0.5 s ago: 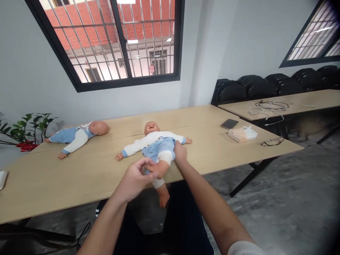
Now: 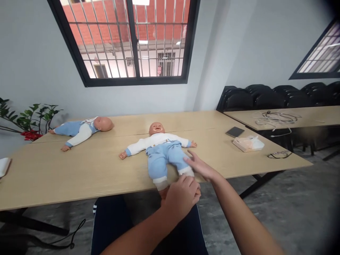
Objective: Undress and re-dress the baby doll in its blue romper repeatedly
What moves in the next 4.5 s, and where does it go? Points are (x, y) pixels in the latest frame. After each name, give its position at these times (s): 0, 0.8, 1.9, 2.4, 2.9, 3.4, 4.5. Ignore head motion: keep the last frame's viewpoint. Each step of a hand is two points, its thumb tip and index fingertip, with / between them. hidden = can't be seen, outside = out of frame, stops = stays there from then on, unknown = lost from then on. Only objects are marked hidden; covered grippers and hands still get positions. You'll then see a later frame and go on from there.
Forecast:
baby doll in white top: (161, 145) (158, 143) (161, 143) (157, 140) (155, 138) (159, 140) (159, 141)
left hand: (195, 193)/(197, 190) (149, 152)/(147, 152) (148, 146)/(148, 144) (149, 147)/(149, 146) (141, 140)/(142, 138) (138, 138)/(138, 137) (145, 138)/(144, 147)
right hand: (182, 157)/(185, 149) (176, 152)/(175, 142) (138, 143)/(134, 140) (142, 131)/(137, 124) (144, 129)/(141, 122) (152, 136)/(144, 136) (145, 131)/(148, 135)

